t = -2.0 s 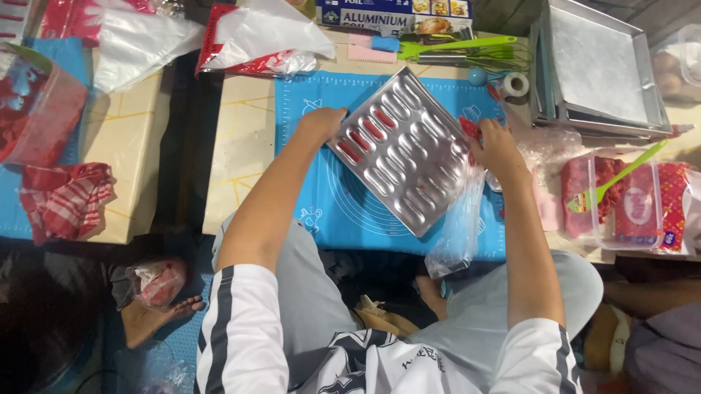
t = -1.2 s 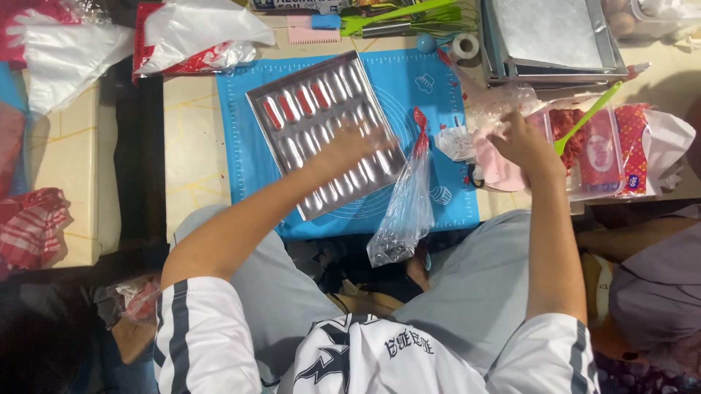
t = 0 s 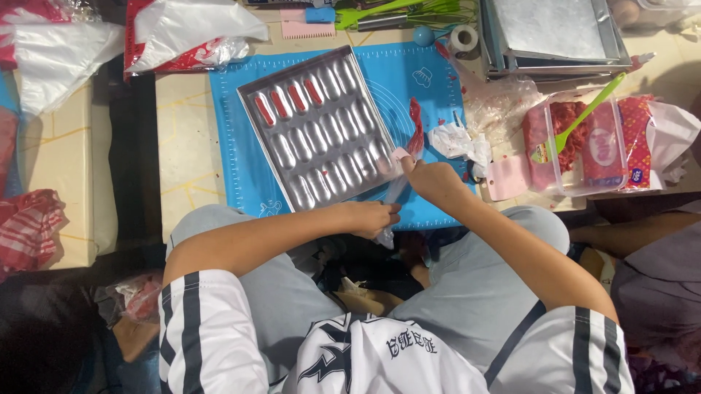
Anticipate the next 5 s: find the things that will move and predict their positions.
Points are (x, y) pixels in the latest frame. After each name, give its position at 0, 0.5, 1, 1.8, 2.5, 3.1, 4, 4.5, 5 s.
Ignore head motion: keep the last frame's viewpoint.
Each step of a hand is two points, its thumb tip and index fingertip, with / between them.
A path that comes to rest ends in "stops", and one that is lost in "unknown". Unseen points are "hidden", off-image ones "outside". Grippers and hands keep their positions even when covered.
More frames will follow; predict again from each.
silver metal mold tray with oblong cavities: (320, 130) (320, 130) (320, 130) (320, 130) (320, 130) (320, 130) (320, 130) (335, 140) (335, 139)
clear piping bag with red batter: (401, 178) (405, 176) (407, 173) (408, 174) (410, 172) (418, 173) (447, 170) (406, 167) (424, 147)
pink plastic dough scraper: (399, 161) (399, 152) (400, 145) (402, 137) (405, 132) (497, 119) stops
left hand: (382, 224)/(387, 223) (404, 214)/(405, 216) (404, 208)/(410, 212) (410, 217)/(400, 221) (410, 221)/(416, 224) (415, 220)/(432, 217) (272, 108)/(291, 67) (262, 113)/(273, 93) (270, 115)/(279, 95)
right hand: (423, 168)/(415, 160) (420, 162)/(414, 156) (424, 159)/(413, 150) (429, 159)/(415, 145) (430, 155)/(416, 139) (460, 156)/(453, 163) (469, 101)/(451, 120) (387, 102)/(381, 128) (345, 100)/(364, 106)

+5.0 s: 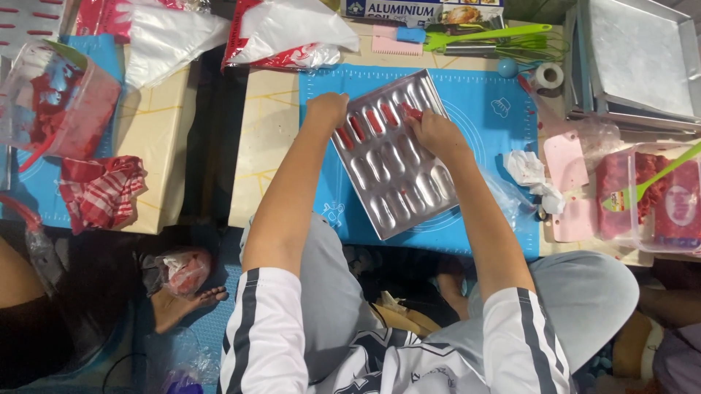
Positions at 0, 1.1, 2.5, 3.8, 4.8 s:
right hand: (411, 116)/(427, 125) (407, 113)/(426, 122) (410, 120)/(424, 125) (414, 124)/(424, 129) (416, 129)/(423, 132)

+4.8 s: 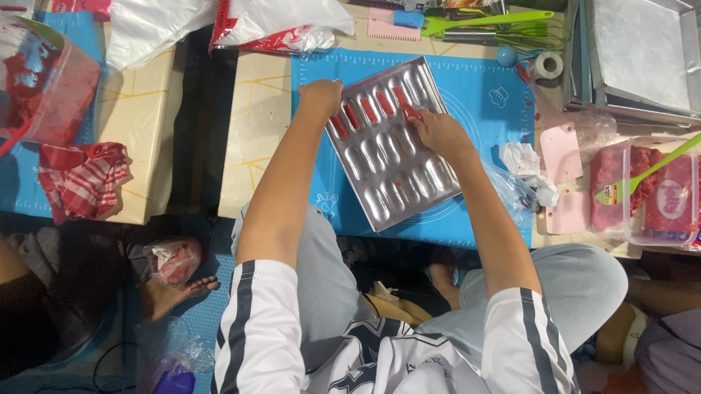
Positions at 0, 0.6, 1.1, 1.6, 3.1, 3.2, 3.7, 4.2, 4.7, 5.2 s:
clear piping bag with red batter: (487, 172) (493, 175) (466, 161) (518, 165) (426, 223) (430, 228) (437, 220) (454, 174) (429, 106) (425, 172)
left hand: (326, 107)/(337, 87) (326, 107)/(339, 85) (327, 108)/(338, 85) (317, 115)/(322, 94) (327, 142)/(304, 119) (329, 145)/(306, 123) (327, 147)/(304, 124) (330, 139)/(302, 124) stops
right hand: (416, 119)/(422, 122) (416, 121)/(423, 123) (422, 114)/(431, 137) (424, 121)/(438, 137) (420, 173)/(418, 154) (420, 173)/(415, 157) (425, 156)/(418, 153) (422, 120)/(424, 128) (424, 99)/(432, 95) (417, 99)/(417, 109)

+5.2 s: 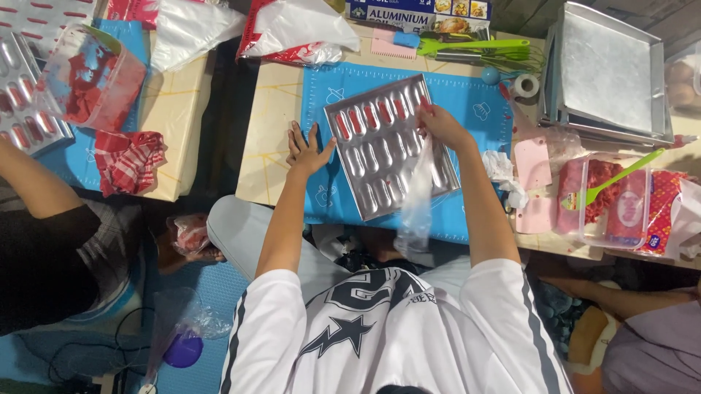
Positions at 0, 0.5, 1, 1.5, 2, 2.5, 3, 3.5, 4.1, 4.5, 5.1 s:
clear piping bag with red batter: (421, 173) (418, 107) stops
right hand: (418, 106)/(418, 116) (408, 101)/(424, 114) (419, 105)/(438, 101) (416, 103)/(435, 102) (418, 102)/(436, 100) (418, 102)/(437, 98) (418, 105)/(437, 101) (419, 108)/(437, 105) stops

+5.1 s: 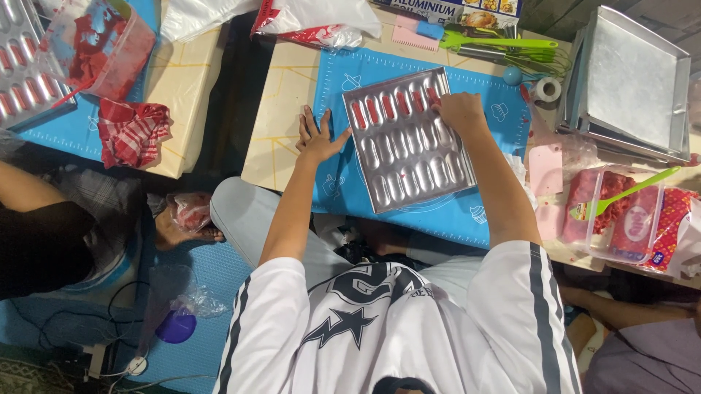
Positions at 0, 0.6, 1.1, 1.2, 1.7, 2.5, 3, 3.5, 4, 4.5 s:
clear piping bag with red batter: (435, 102) (436, 104) (437, 105) (437, 105) (438, 106) (439, 108) (445, 113) (487, 200) (474, 194) (471, 191)
right hand: (433, 104)/(450, 107) (436, 106)/(449, 111) (436, 106)/(449, 110) (436, 108)/(449, 111) (436, 109)/(451, 112) (439, 108)/(450, 112) (442, 112)/(452, 115) (417, 157)/(422, 148) (419, 157)/(426, 150) (409, 150)/(421, 148)

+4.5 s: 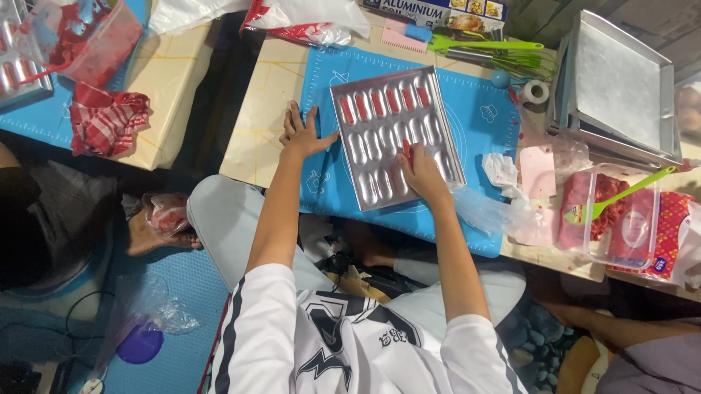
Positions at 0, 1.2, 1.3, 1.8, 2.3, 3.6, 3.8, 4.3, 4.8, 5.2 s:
silver metal mold tray with oblong cavities: (398, 138) (398, 138) (398, 138) (402, 125) (390, 107) (392, 105) (392, 105) (391, 105) (399, 107) (397, 106)
clear piping bag with red batter: (460, 198) (469, 183) (474, 198) (489, 195) (493, 173) (516, 204) (511, 232) (456, 226) (461, 204) (423, 201)
right hand: (398, 155)/(410, 154) (398, 161)/(396, 140) (397, 181)/(401, 164) (429, 181)/(417, 177) (422, 156)/(441, 136) (501, 155)/(518, 160) (510, 180)/(509, 175) (395, 183)/(396, 171) (443, 153)/(457, 139) (400, 147)/(403, 144)

